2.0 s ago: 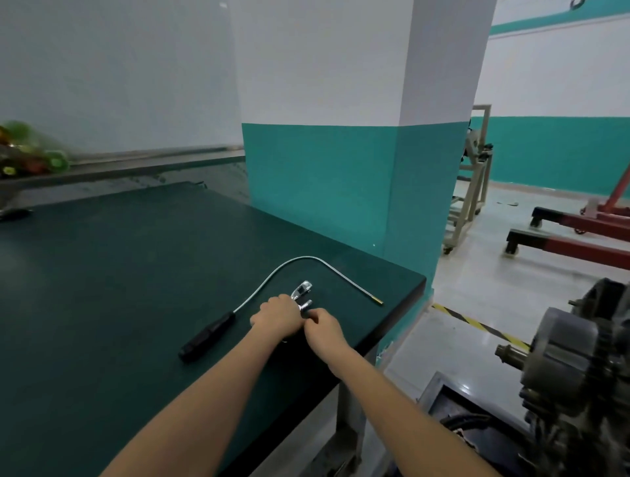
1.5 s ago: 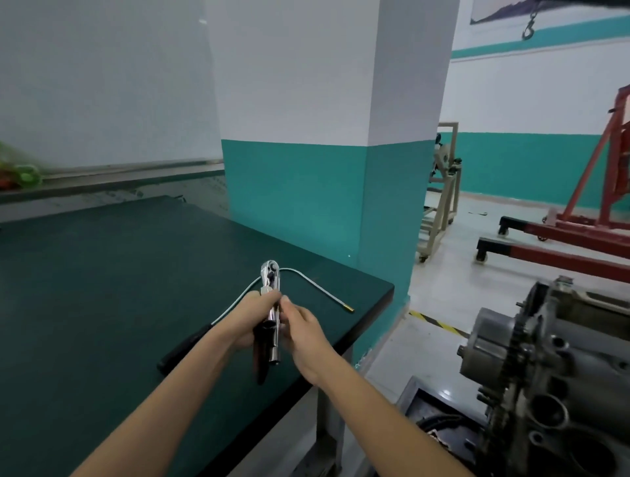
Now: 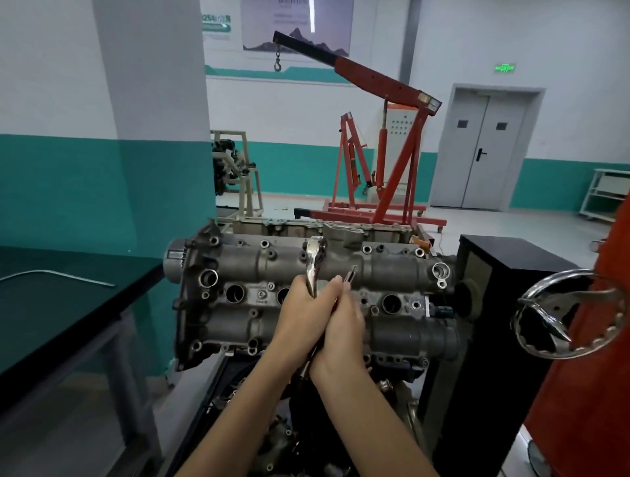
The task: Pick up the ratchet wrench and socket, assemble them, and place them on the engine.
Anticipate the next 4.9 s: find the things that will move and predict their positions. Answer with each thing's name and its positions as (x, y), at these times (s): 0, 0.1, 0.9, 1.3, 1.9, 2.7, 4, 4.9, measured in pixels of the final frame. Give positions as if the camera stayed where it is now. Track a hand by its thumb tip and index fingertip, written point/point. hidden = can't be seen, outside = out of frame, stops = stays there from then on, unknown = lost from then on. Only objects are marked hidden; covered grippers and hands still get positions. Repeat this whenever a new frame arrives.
ratchet wrench with black and red grip: (311, 315) (303, 310) (256, 330) (264, 325) (259, 327) (244, 339) (232, 321) (240, 340)
long chrome extension bar: (335, 305) (330, 304) (366, 290) (356, 293) (353, 312) (325, 294) (336, 275) (341, 277)
deep chrome socket: hidden hidden (239, 331) (243, 327) (250, 322) (235, 335) (221, 317) (235, 315)
left hand: (337, 277)/(327, 289) (324, 276)/(315, 284) (270, 293)/(280, 282) (288, 283)/(294, 272) (278, 278)/(284, 285) (275, 275)/(288, 259) (288, 253)/(310, 252) (286, 251)/(308, 286)
right hand: (336, 281)/(314, 284) (333, 274)/(314, 278) (394, 288)/(385, 286) (376, 310)/(352, 301) (347, 295)/(328, 304) (306, 277)/(300, 283) (310, 260)/(319, 287) (315, 272)/(317, 282)

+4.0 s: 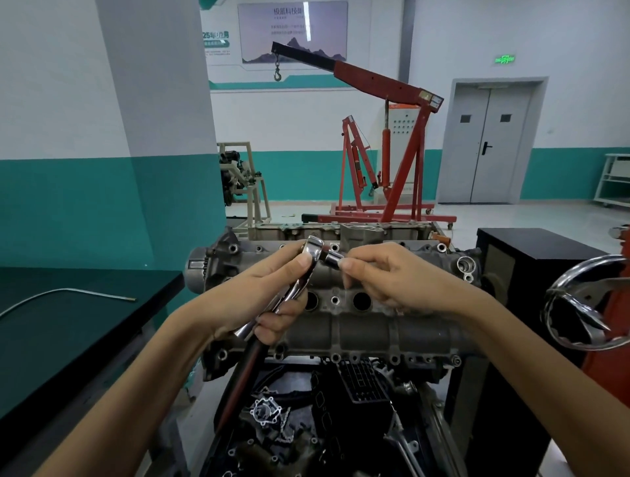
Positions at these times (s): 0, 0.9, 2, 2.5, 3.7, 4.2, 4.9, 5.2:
ratchet wrench with black and red grip: (268, 325) (278, 343) (291, 323) (295, 321) (196, 309) (184, 291) (170, 281) (175, 279)
long chrome extension bar: (369, 272) (373, 275) (298, 227) (292, 206) (292, 246) (285, 243) (281, 243) (286, 249)
deep chrome socket: (256, 321) (269, 319) (271, 299) (306, 290) (383, 254) (381, 255) (368, 261) (359, 274)
left hand: (316, 254)/(336, 252) (312, 252)/(337, 286) (275, 213)/(302, 254) (263, 223)/(292, 244) (227, 232)/(202, 261) (221, 225)/(190, 246) (222, 215)/(187, 236) (245, 218)/(207, 232)
right hand: (337, 260)/(348, 286) (342, 272)/(344, 282) (246, 324)/(275, 294) (309, 297)/(302, 313) (364, 259)/(357, 244) (367, 254)/(350, 249) (348, 263)/(333, 253) (342, 270)/(332, 267)

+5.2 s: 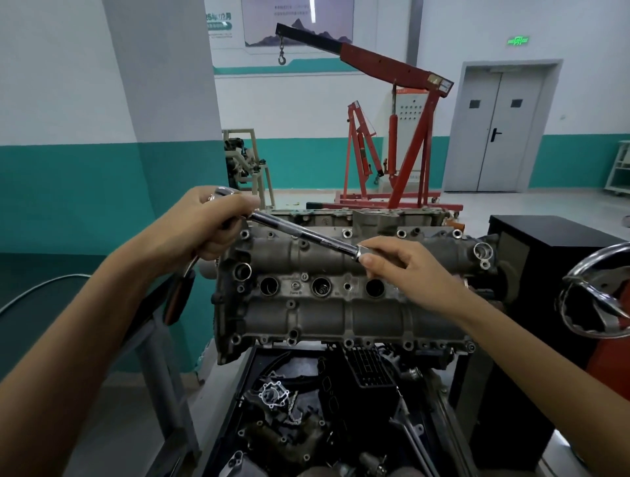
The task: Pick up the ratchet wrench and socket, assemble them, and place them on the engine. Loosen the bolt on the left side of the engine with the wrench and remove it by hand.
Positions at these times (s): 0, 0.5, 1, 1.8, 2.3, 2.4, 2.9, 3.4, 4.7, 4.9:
ratchet wrench with black and red grip: (193, 262) (58, 320) (189, 357) (217, 381) (234, 363) (257, 360) (252, 366) (327, 262) (259, 363) (316, 322)
long chrome extension bar: (303, 233) (215, 259) (225, 270) (241, 287) (250, 293) hidden hidden hidden hidden hidden
deep chrome socket: (377, 259) (248, 273) hidden hidden hidden hidden hidden hidden hidden hidden
left hand: (262, 200)/(224, 215) (205, 233)/(161, 256) (266, 283)/(231, 306) (202, 242)/(213, 284) (235, 248)/(253, 277) (243, 245)/(258, 271) (230, 267)/(263, 274) (256, 287)/(257, 279) (249, 292)/(240, 313) (260, 292)/(251, 300)
right hand: (359, 255)/(349, 252) (244, 275)/(239, 271) (278, 289)/(264, 284) (287, 299)/(265, 282) (299, 289)/(281, 282) (303, 286)/(285, 280) (230, 351)/(231, 354) (280, 281)/(294, 282) (235, 264)/(239, 314) (220, 266)/(261, 314)

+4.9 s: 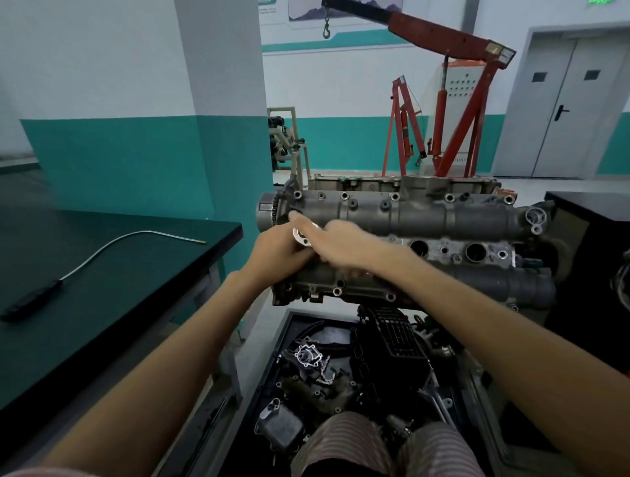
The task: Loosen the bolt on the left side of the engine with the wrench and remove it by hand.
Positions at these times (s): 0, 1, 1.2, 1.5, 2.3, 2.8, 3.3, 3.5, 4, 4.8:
ratchet wrench with black and red grip: (364, 270) (353, 288) (322, 301) (370, 267) (380, 246) (371, 268) (366, 268) (377, 243) (353, 286) (379, 237)
left hand: (312, 244)/(305, 250) (307, 242)/(305, 250) (298, 242)/(299, 253) (310, 244)/(307, 251) (315, 242)/(312, 241) (308, 241)/(303, 250) (305, 244)/(298, 256) (301, 244)/(295, 255) (300, 248)/(294, 259) (315, 241)/(303, 244)
right hand: (285, 211)/(318, 257) (290, 217)/(309, 259) (296, 216)/(299, 257) (288, 220)/(317, 256) (285, 216)/(330, 246) (282, 213)/(319, 252) (280, 218)/(313, 257) (283, 220)/(323, 240) (286, 224)/(309, 257) (341, 236)/(338, 235)

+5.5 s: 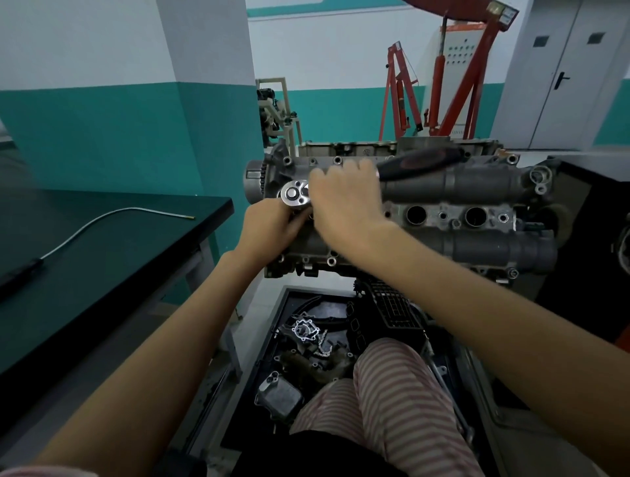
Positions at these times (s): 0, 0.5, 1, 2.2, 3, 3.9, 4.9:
ratchet wrench with black and red grip: (374, 174) (381, 187) (331, 261) (313, 267) (377, 194) (314, 266) (298, 273)
left hand: (301, 209)/(292, 219) (307, 204)/(296, 217) (295, 207)/(285, 223) (293, 209)/(285, 226) (307, 203)/(296, 207) (291, 210)/(284, 223) (284, 203)/(286, 220)
right hand: (317, 194)/(317, 182) (325, 186)/(339, 181) (282, 173)/(293, 227) (275, 182)/(283, 228) (273, 178)/(321, 211) (279, 179)/(287, 226) (279, 178)/(279, 232)

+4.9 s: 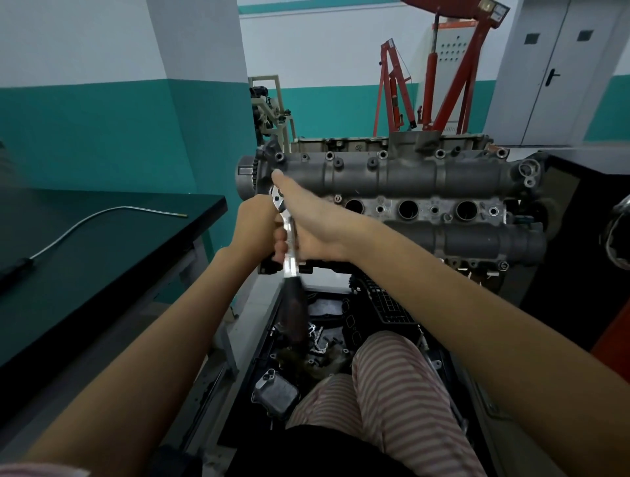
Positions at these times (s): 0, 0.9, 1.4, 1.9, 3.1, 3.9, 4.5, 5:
ratchet wrench with black and red grip: (290, 268) (270, 266) (330, 249) (364, 205) (345, 226) (280, 266) (320, 255) (287, 268)
left hand: (276, 198)/(278, 215) (271, 190)/(276, 205) (289, 195)/(286, 211) (286, 205)/(278, 219) (286, 205)/(282, 217) unknown
right hand: (269, 172)/(271, 226) (270, 173)/(267, 215) (254, 174)/(287, 223) (262, 191)/(304, 206) (252, 181)/(296, 203) (264, 180)/(261, 218) (261, 177)/(284, 223) (279, 165)/(269, 213)

